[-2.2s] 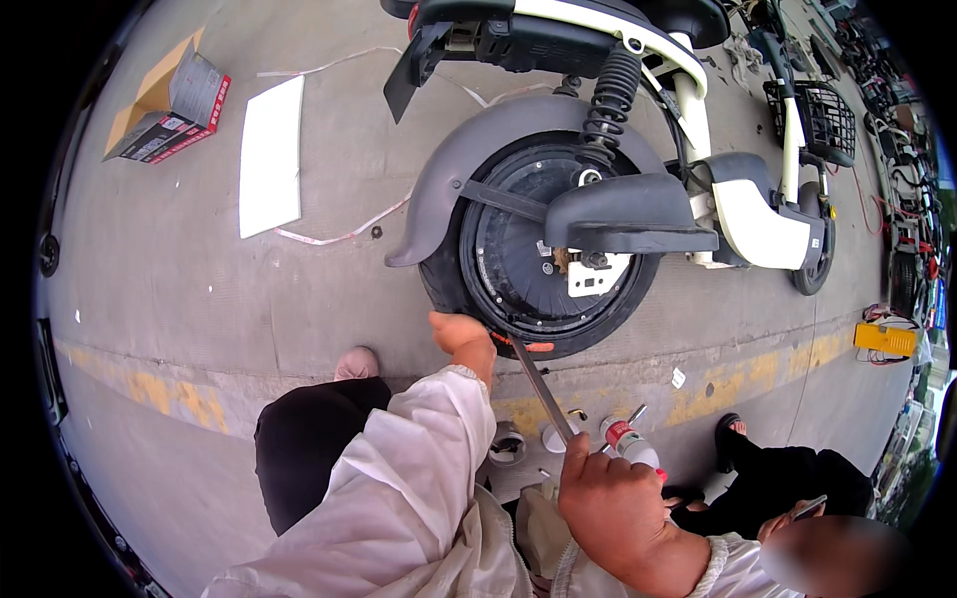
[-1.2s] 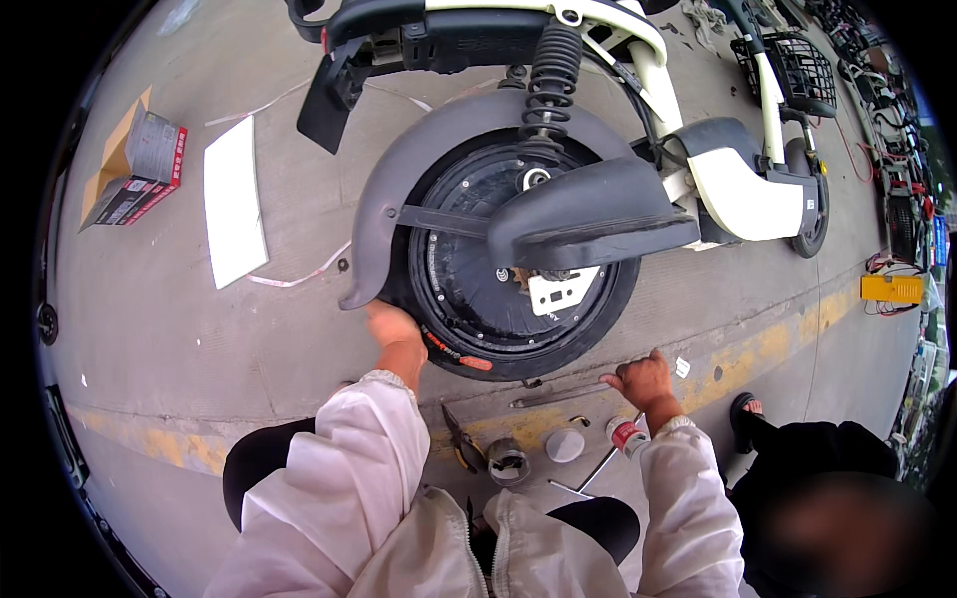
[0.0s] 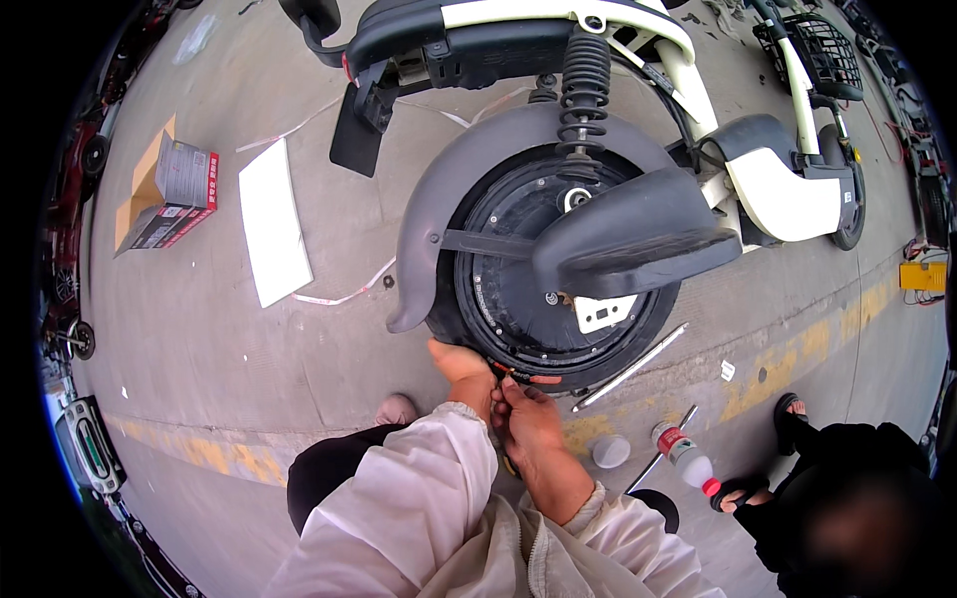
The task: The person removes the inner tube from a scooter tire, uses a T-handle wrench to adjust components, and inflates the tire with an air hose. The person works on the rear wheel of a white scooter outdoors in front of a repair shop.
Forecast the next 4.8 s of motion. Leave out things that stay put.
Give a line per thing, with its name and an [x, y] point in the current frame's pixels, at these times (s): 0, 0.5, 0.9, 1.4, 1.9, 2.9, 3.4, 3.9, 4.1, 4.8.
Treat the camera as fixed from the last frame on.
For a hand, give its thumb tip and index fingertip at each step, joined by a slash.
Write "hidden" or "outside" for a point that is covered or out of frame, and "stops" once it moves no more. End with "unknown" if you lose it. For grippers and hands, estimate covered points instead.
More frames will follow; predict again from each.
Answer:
right hand: [507, 377]/[504, 387] [503, 368]/[502, 374] [503, 373]/[502, 374] [509, 370]/[509, 374] [515, 373]/[516, 373] [524, 378]/[523, 375] [522, 377]/[517, 381] [530, 385]/[528, 384] [532, 381]/[531, 385] [513, 371]/[507, 371]

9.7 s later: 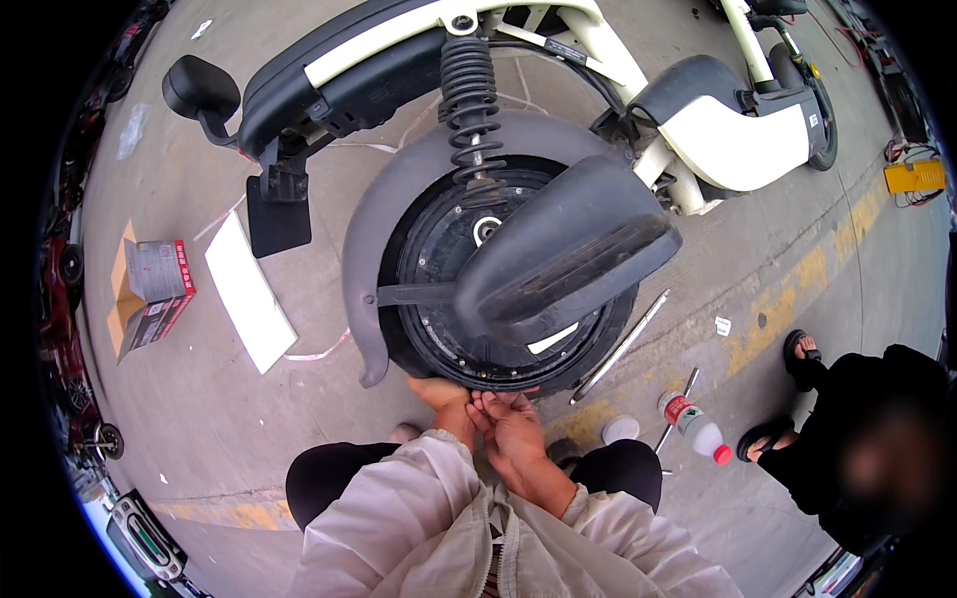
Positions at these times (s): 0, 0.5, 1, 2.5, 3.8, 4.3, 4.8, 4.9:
T-handle socket wrench: [670, 426] [670, 426] [670, 426] [670, 426] [670, 426] [684, 422] [629, 504] [591, 490]
right hand: [489, 394]/[491, 392] [483, 391]/[480, 388] [481, 392]/[475, 399] [488, 383]/[484, 383] [658, 463]/[667, 455] [671, 436]/[678, 434] [653, 526]/[657, 512] [619, 512]/[623, 499]

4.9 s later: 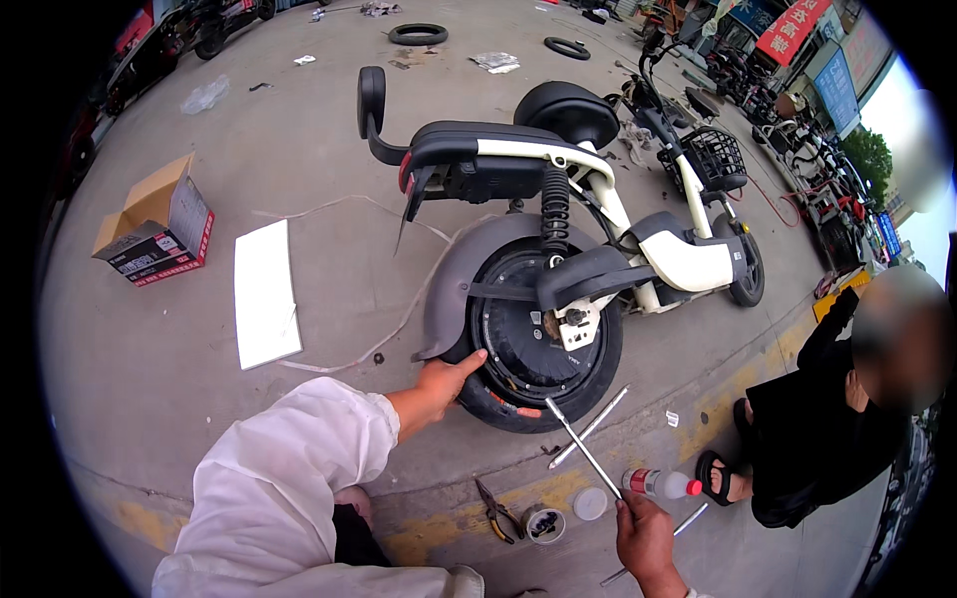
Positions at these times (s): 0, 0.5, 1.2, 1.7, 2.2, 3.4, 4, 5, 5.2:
flat steel tire lever: [589, 428] [589, 428] [589, 428] [589, 428] [589, 428] [589, 428] [587, 424] [558, 515] [536, 508]
T-handle socket wrench: [603, 475] [569, 460] [543, 467] [528, 467] [520, 467] [615, 572] stops
left hand: [486, 350]/[477, 364] [482, 356]/[482, 369] [482, 358]/[481, 371] [483, 352]/[480, 369] [488, 353]/[478, 361] [478, 338]/[458, 352] stops
right hand: [625, 508]/[626, 497] [597, 497]/[598, 485] [557, 501]/[555, 496] [537, 502]/[531, 501] [525, 505]/[520, 502] [614, 583]/[619, 580] [567, 435]/[575, 439] [537, 481]/[545, 463] [523, 470]/[531, 451]

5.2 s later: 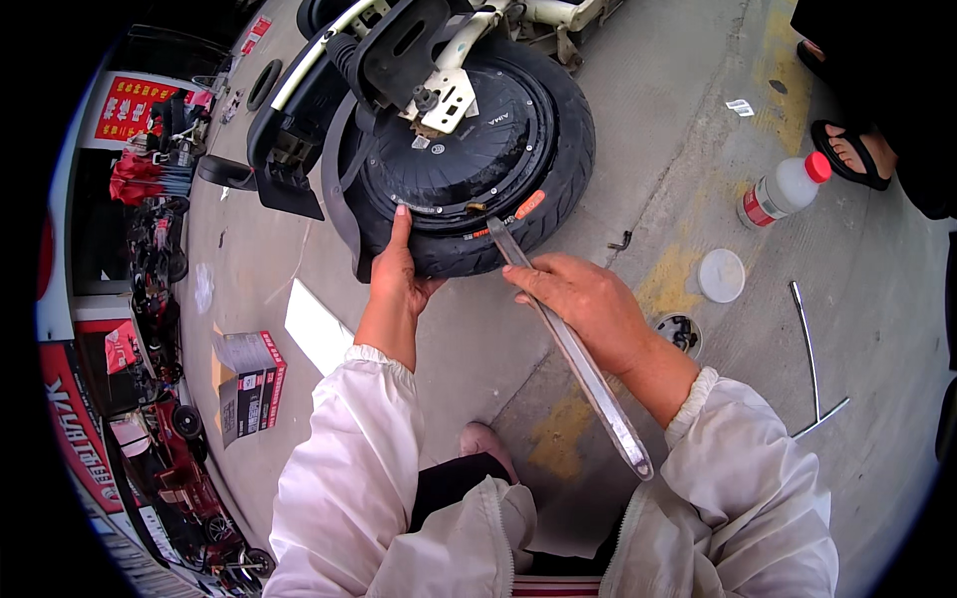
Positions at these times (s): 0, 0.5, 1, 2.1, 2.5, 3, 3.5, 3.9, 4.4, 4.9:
flat steel tire lever: [573, 348] [504, 277] [365, 192] [404, 243] [479, 276] [612, 262] [662, 413] [623, 422] stops
black scooter hub-motor wheel with tire: [470, 158] [447, 158] [444, 156] [440, 160] [437, 161] [438, 154] [449, 159] [450, 156] [455, 151] [456, 151]
left hand: [403, 208]/[423, 229] [381, 242]/[424, 222] [421, 262]/[440, 217] [415, 261]/[429, 224] [414, 262]/[424, 226] [414, 257]/[423, 224] [439, 265]/[453, 230] [411, 255]/[433, 225] [420, 271]/[442, 238] [409, 243]/[435, 212]
right hand: [530, 304]/[515, 274] [475, 286]/[487, 270] [320, 28]/[334, 109] [344, 193]/[395, 250] [489, 251]/[509, 315] [635, 315]/[676, 308] [659, 442]/[685, 439] [637, 437]/[648, 416] [638, 384]/[633, 349] [664, 379]/[653, 352]

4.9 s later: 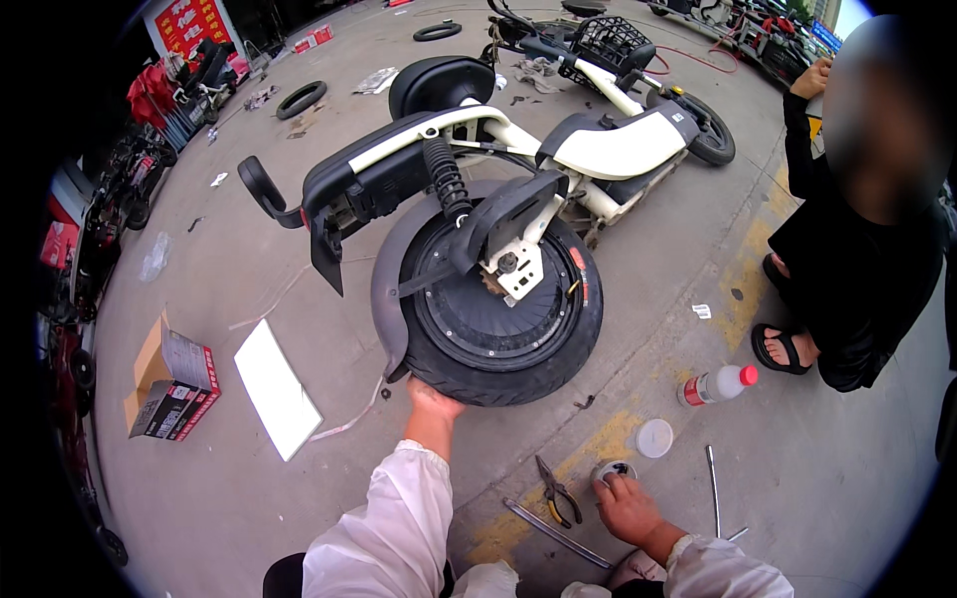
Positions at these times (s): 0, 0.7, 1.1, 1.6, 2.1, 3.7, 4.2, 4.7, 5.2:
red air hose with inflator gauge: [703, 61] [703, 61] [703, 61] [703, 61] [703, 61] [703, 61] [703, 61] [703, 61] [652, 43]
left hand: [420, 354]/[449, 336] [432, 375]/[454, 351] [437, 379]/[463, 358] [270, 464]/[327, 481] unknown
right hand: [603, 505]/[598, 485] [748, 547]/[758, 513] [751, 525]/[769, 484] outside unknown

